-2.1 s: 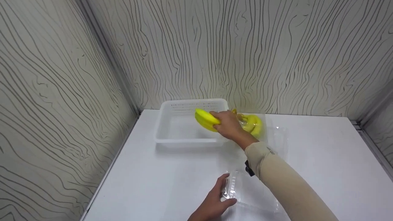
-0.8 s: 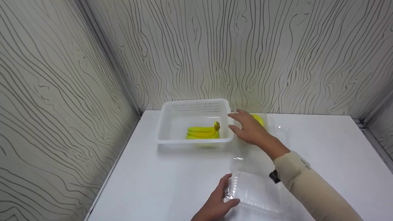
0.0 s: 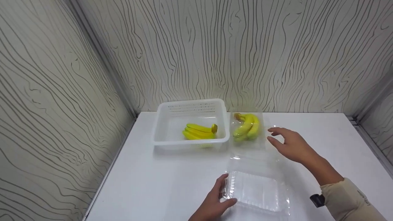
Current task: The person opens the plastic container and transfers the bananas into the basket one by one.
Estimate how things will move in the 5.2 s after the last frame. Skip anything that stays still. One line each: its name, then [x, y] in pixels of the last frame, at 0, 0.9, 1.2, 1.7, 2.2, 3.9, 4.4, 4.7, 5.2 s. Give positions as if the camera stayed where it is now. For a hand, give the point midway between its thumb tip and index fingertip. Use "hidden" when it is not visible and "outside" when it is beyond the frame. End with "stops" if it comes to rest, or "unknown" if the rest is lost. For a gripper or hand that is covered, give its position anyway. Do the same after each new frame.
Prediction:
clear plastic clamshell container: [255, 182] [255, 182] [255, 181] [255, 180] [255, 182] [259, 191] [261, 191] stops
left hand: [238, 190] [238, 190] [237, 190] [234, 188] [234, 188] [235, 204] [236, 204] [236, 201] [235, 191]
right hand: [272, 140] [287, 141] [287, 143] [289, 154] [290, 171] unknown

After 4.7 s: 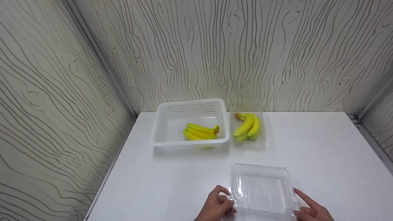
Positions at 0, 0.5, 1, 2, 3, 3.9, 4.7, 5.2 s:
clear plastic clamshell container: [262, 192] [262, 190] [264, 186] [280, 181] [322, 144] [320, 137] stops
left hand: [237, 202] [235, 192] [243, 185] [242, 187] [235, 185] [227, 182] [226, 181] [224, 180]

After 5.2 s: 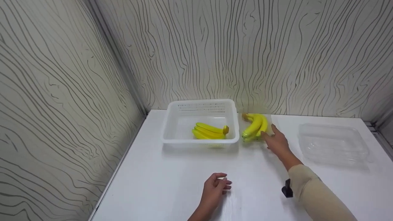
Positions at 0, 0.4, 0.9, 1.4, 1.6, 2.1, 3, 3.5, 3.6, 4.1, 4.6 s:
yellow banana bunch: [257, 126] [258, 132] [269, 151] [264, 175] [260, 178] [259, 178] [255, 175] [251, 173] stops
clear plastic clamshell container: [256, 130] [256, 134] [267, 155] [261, 181] [257, 184] [257, 185] [253, 180] [249, 178] stops
left hand: [232, 181] [233, 181] [234, 182] [237, 182] [238, 187] [235, 187] [232, 187] [229, 186] [229, 185] [234, 187] [249, 186]
right hand: [272, 133] [276, 140] [290, 161] [286, 179] [281, 181] [282, 180] [276, 182] [272, 179] [273, 179] [273, 186] [273, 184]

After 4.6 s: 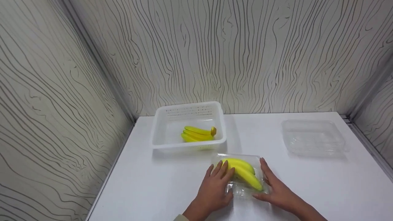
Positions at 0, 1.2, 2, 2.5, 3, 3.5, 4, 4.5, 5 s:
left hand: [238, 183] [245, 184] [247, 180] [247, 180] [248, 178] [248, 178] [249, 176] stops

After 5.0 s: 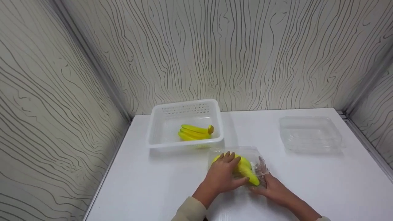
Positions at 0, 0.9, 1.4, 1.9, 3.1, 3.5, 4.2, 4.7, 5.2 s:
left hand: [249, 173] [244, 175] [231, 154] [226, 143] [223, 159] [238, 176] [249, 174] stops

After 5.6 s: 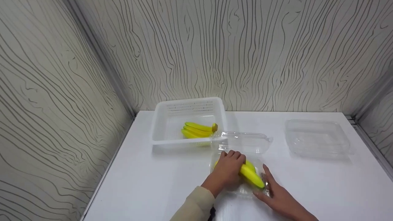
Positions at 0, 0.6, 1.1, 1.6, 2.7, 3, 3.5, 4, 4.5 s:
yellow banana bunch: [241, 168] [236, 161] [224, 152] [210, 146] [169, 115] [167, 115] [171, 120] [173, 124] [174, 125]
left hand: [249, 174] [246, 167] [230, 156] [216, 151] [170, 123] [168, 123] [172, 127] [174, 134] [176, 131]

